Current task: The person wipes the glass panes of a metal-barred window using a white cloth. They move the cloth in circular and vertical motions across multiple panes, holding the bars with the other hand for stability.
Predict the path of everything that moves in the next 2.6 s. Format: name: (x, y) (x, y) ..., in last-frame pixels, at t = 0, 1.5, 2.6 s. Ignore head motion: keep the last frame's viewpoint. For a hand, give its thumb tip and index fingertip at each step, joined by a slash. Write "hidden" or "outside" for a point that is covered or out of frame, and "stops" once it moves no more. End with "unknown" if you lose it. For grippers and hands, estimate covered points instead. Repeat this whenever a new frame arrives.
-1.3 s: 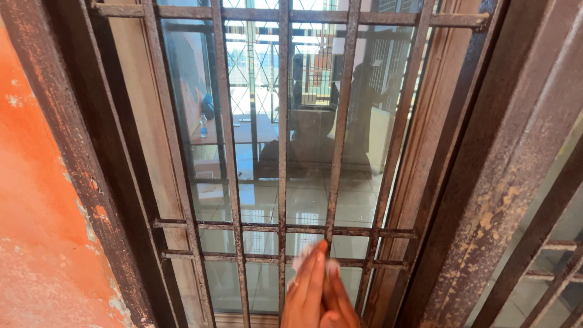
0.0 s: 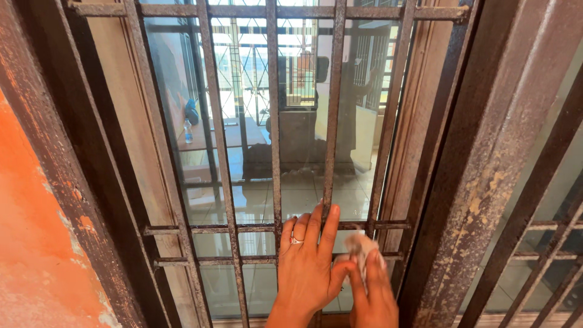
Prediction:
white cleaning cloth: (363, 250) (372, 253) outside
left hand: (357, 261)/(331, 207) (355, 245)/(322, 204) (349, 245)/(323, 205)
right hand: (361, 278)/(355, 255) (373, 288)/(359, 253) (347, 327)/(335, 303)

